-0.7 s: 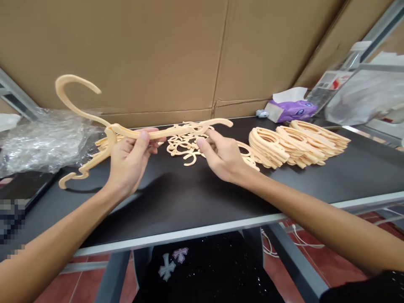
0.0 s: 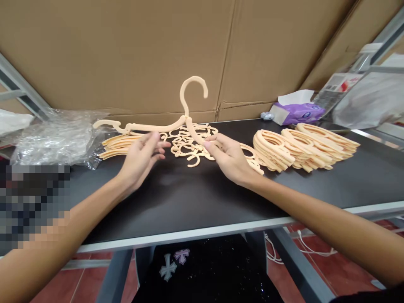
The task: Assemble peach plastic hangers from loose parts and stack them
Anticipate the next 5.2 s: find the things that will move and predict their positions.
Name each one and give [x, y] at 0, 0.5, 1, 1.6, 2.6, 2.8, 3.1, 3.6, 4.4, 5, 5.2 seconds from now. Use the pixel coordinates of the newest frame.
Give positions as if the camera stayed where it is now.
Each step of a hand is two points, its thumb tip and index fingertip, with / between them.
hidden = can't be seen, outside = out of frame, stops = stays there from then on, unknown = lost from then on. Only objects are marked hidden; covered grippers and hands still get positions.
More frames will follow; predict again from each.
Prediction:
peach folding hanger: [186, 122] [179, 133] [176, 136] [178, 172] [180, 185] [180, 186] [176, 189] [172, 188] [169, 189] [172, 190] [174, 189]
left hand: [161, 131]/[162, 137] [170, 150]/[161, 130] [164, 134]/[167, 145] [176, 161]/[169, 167] [178, 207]/[185, 173] [186, 190]/[185, 172] [185, 191]/[185, 175] [179, 193]/[182, 174] stops
right hand: [202, 144]/[202, 148] [202, 147]/[203, 151] [199, 154]/[198, 158] [192, 182]/[192, 173] [190, 188]/[189, 179] [191, 189]/[191, 181] [189, 195]/[193, 185] [200, 167]/[191, 161] [185, 196]/[178, 172] [188, 205]/[178, 178] [188, 204]/[178, 178]

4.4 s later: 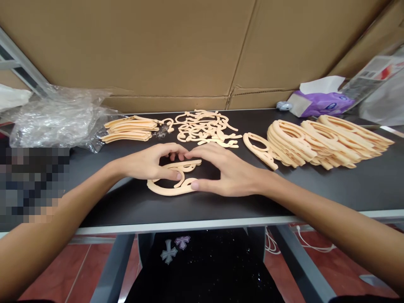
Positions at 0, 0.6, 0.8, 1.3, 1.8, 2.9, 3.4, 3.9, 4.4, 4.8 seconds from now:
peach folding hanger: [174, 178] [178, 179] [180, 178] [188, 172] [187, 170] [260, 144] [258, 143] [262, 145] stops
left hand: [186, 178]/[189, 162] [185, 180]/[186, 163] [186, 179]/[186, 164] [184, 187]/[189, 158] [182, 190]/[189, 158] [186, 179]/[192, 154] [186, 178]/[192, 154] [142, 140]/[148, 132] [144, 141]/[143, 137] [148, 138]/[146, 137]
right hand: [192, 186]/[185, 160] [194, 195]/[183, 167] [194, 195]/[184, 167] [195, 187]/[186, 159] [195, 187]/[187, 158] [261, 153]/[275, 150] [260, 152]/[266, 154] [209, 148]/[208, 151] [208, 148]/[209, 157] [205, 148]/[206, 155]

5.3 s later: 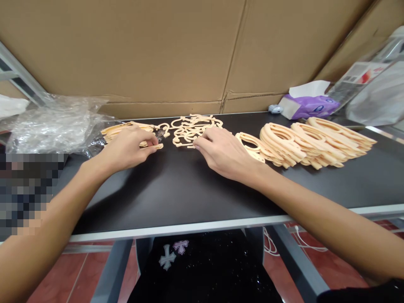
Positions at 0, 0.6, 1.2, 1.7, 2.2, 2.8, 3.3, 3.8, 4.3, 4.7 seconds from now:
peach hanger hook: [193, 146] [187, 149] [168, 130] [159, 137] [157, 128] [161, 134] [159, 150] [162, 152] [162, 155] [164, 157]
curved peach hanger arm: [150, 145] [159, 170] [160, 170] [165, 176] [178, 160] [189, 159] [190, 164] [191, 166] [192, 171] [191, 174]
left hand: [159, 148]/[156, 150] [170, 151]/[169, 147] [168, 145]/[168, 144] [173, 150]/[167, 149] [170, 147]/[163, 145] [172, 154]/[166, 150] [171, 163]/[169, 162] [171, 167]/[171, 165] [170, 171]/[170, 171] [170, 176]/[169, 176]
right hand: [204, 145]/[198, 150] [200, 142]/[199, 147] [191, 152]/[179, 146] [173, 179]/[163, 178] [182, 161]/[184, 162] [193, 158]/[197, 166] [191, 167]/[198, 169] [193, 168]/[202, 172] [196, 171]/[203, 174] [195, 174]/[204, 176]

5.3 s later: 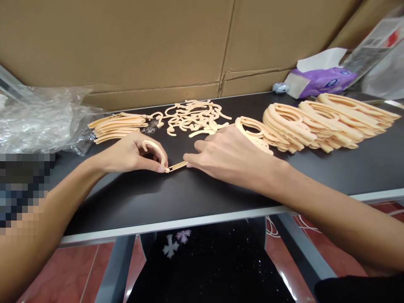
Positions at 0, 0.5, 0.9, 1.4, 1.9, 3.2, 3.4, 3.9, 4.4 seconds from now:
right hand: [201, 155]/[202, 163] [204, 159]/[204, 167] [200, 164]/[204, 170] stops

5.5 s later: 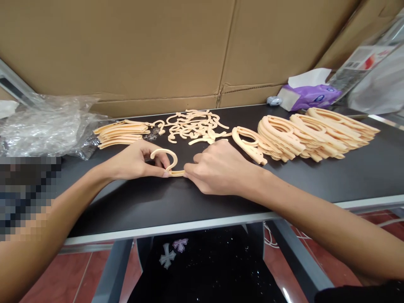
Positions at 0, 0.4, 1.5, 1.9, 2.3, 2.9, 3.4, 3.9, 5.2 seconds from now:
peach hanger hook: [167, 155] [172, 149] [121, 86] [173, 133] [172, 135] [144, 124] [146, 124] [141, 123] [157, 125]
curved peach hanger arm: [186, 173] [180, 169] [135, 140] [141, 152] [142, 154] [104, 143] [103, 145] [98, 148] [149, 149]
curved peach hanger arm: hidden hidden hidden hidden hidden hidden [113, 129] [115, 164] [189, 146]
notched peach hanger end piece: [202, 140] [202, 140] [202, 140] [195, 145] [191, 154] [192, 150] [193, 144] stops
left hand: [172, 176]/[168, 173] [172, 174]/[171, 171] [159, 148]/[153, 132] [176, 158]/[169, 156] [171, 154]/[169, 158] [134, 141]/[136, 145] [137, 143]/[131, 151] [133, 144]/[125, 152] [166, 155]/[162, 154]
right hand: [192, 170]/[200, 174] [183, 168]/[197, 170] [211, 133]/[205, 136] [203, 145]/[201, 147] [197, 151]/[190, 155] [199, 151]/[195, 151] [200, 150]/[199, 148] [200, 150]/[199, 148] [198, 139]/[190, 141]

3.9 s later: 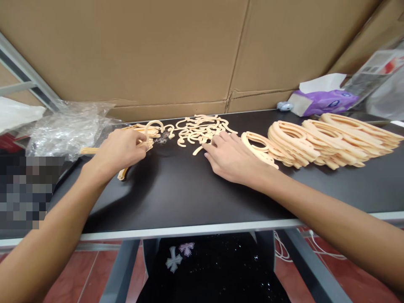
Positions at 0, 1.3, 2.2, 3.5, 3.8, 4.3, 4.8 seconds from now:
peach hanger hook: [153, 126] [169, 129] [181, 136] [186, 164] [185, 170] [186, 172] [189, 163]
curved peach hanger arm: [114, 149] [160, 151] [164, 157] [163, 158] [161, 158] [156, 156] [156, 157]
curved peach hanger arm: [128, 165] [199, 149] [211, 147] [213, 144] [213, 145] [211, 151] [213, 148]
left hand: [145, 146]/[138, 154] [176, 158]/[173, 156] [186, 163]/[187, 164] [185, 163]/[183, 161] [185, 163]/[183, 163] [183, 161]/[184, 163] [180, 160]/[182, 163]
right hand: [209, 153]/[208, 152] [208, 143]/[200, 145] [199, 155]/[199, 156] [202, 151]/[201, 149] [200, 150]/[199, 150] [200, 151]/[194, 155] [202, 151]/[198, 153]

